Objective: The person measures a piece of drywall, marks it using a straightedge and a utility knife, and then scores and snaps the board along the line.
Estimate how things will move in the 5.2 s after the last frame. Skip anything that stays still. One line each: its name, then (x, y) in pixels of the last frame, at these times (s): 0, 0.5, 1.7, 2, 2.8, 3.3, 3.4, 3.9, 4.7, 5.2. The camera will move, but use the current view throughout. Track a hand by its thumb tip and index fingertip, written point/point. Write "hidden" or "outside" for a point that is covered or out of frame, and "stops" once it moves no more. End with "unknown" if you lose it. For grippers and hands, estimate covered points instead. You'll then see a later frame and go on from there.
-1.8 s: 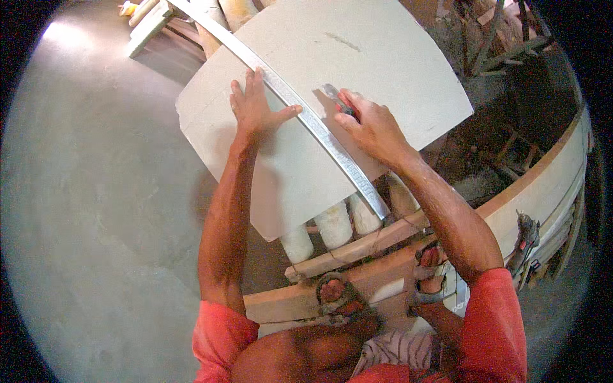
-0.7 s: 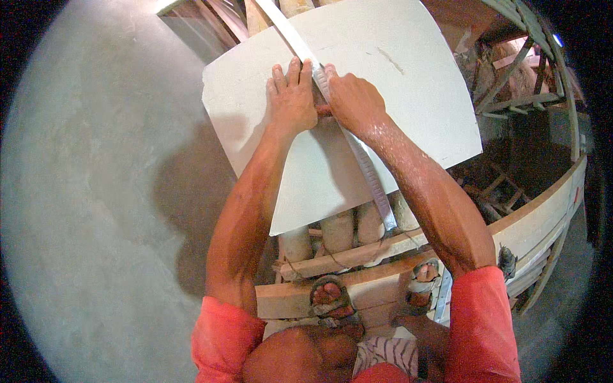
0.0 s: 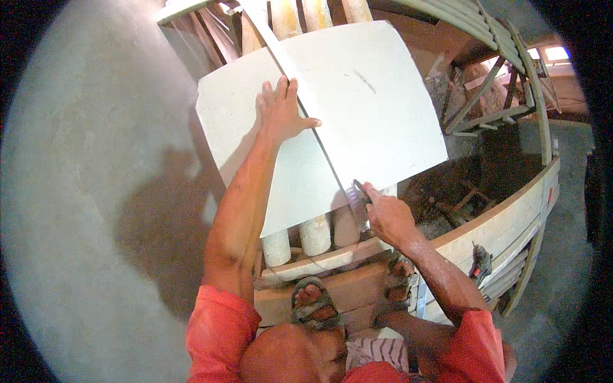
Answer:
pale gray-green drywall sheet: (321, 120) (321, 120) (314, 119) (311, 120) (318, 110) (450, 56) (497, 40) hidden outside hidden
long metal straightedge: (306, 101) (301, 99) (488, 135) (510, 188) (529, 224) (531, 219) (529, 216) (530, 222) (543, 262) (543, 262)
red and black utility knife: (363, 193) (343, 152) (487, 313) (473, 337) (489, 301) (482, 292) (480, 290) (492, 281) (571, 184) hidden
right hand: (371, 201)/(373, 180) (345, 173)/(355, 155) (479, 310)/(488, 307) (469, 331)/(476, 331) (485, 274)/(491, 272) (485, 269)/(491, 267) (486, 268)/(493, 267) (517, 258)/(525, 256) (572, 207)/(553, 185) unknown

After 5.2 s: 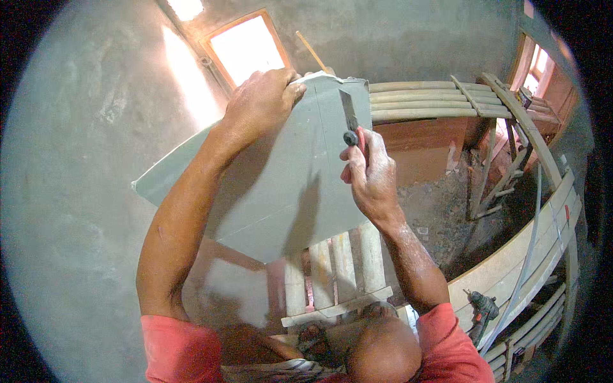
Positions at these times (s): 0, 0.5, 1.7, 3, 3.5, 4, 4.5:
red and black utility knife: (353, 134) (333, 121) (333, 133) (339, 163) (341, 178) (341, 192) (341, 198)
left hand: (300, 88)/(288, 89) (310, 84)/(290, 92) (309, 81)/(292, 88) (305, 74)/(292, 80) stops
right hand: (354, 150)/(356, 132) (335, 136)/(341, 108) (334, 147)/(342, 125) (339, 177)/(346, 155) (340, 191)/(347, 171) (340, 203)/(347, 186) (340, 209)/(348, 192)

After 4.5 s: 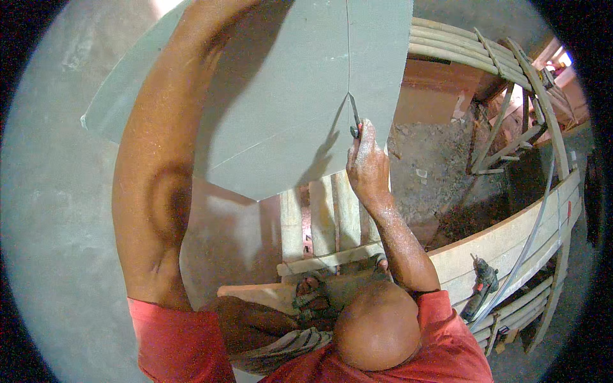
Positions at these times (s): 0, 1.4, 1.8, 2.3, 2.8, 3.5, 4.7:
pale gray-green drywall sheet: (270, 96) (261, 86) (261, 85) (261, 84) (262, 87) (266, 83) (272, 101)
red and black utility knife: (356, 127) (364, 7) (359, 3) outside (360, 7) (356, 62) (357, 120)
right hand: (355, 141)/(365, 121) (363, 24)/outside (357, 20)/outside (355, 16)/outside (354, 32)/(368, 11) (352, 83)/(363, 61) (354, 134)/(363, 118)

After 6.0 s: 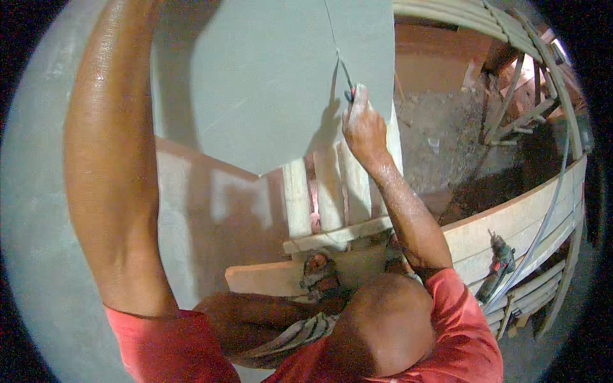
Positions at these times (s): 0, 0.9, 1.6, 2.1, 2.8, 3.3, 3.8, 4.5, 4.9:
red and black utility knife: (351, 93) outside outside (347, 43) (355, 95) (371, 52) outside outside (349, 47)
right hand: (350, 108)/(356, 93) outside (334, 13)/outside (346, 62)/(354, 45) (353, 108)/(361, 92) (364, 71)/(374, 44) outside (332, 2)/outside (347, 61)/(356, 47)

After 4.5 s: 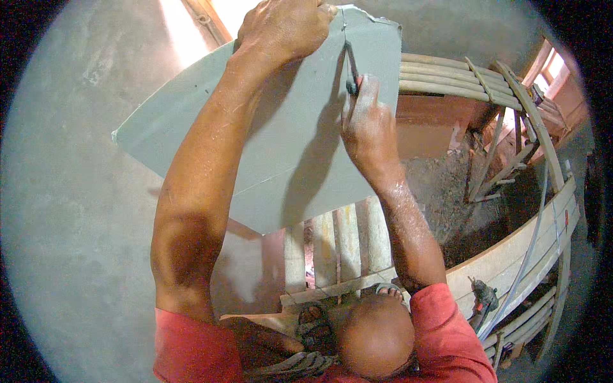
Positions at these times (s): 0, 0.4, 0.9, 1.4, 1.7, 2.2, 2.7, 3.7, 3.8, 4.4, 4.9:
pale gray-green drywall sheet: (276, 129) (280, 131) (280, 134) (285, 124) (275, 128) (275, 128) (277, 130) (284, 129) (284, 129) (285, 135) (286, 121)
red and black utility knife: (354, 84) (353, 135) (352, 156) (366, 204) (358, 68) (352, 55) (354, 53) (354, 134) (352, 134) (349, 164) (354, 188)
left hand: (323, 7)/(308, 12) (326, 3)/(310, 10) (322, 2)/(305, 15) (333, 0)/(320, 17) (325, 11)/(305, 18) (333, 11)/(313, 18) (334, 8)/(317, 18) (329, 3)/(314, 19) (332, 4)/(319, 22) (327, 4)/(323, 22) outside/(300, 12)
right hand: (348, 103)/(359, 89) (351, 147)/(358, 135) (351, 167)/(358, 159) (361, 206)/(370, 190) (355, 86)/(362, 69) (351, 68)/(359, 54) (351, 71)/(361, 58) (351, 146)/(360, 133) (351, 148)/(359, 137) (349, 177)/(356, 167) (347, 201)/(357, 187)

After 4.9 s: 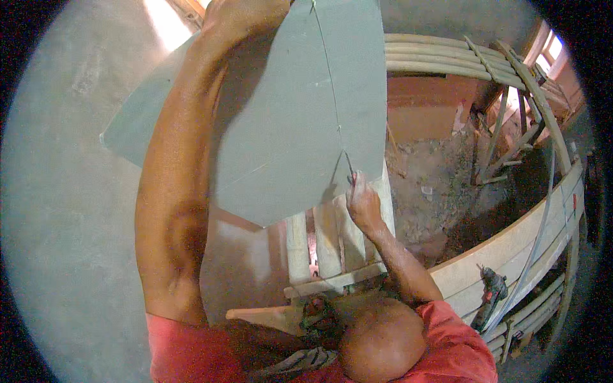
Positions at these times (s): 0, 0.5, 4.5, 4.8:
red and black utility knife: (352, 177) (403, 50) (252, 203) (257, 199)
left hand: outside/(268, 1) (307, 36)/(306, 22) unknown
right hand: (346, 191)/(356, 175) (380, 37)/(390, 36) (260, 205)/(260, 197) (264, 202)/(264, 194)

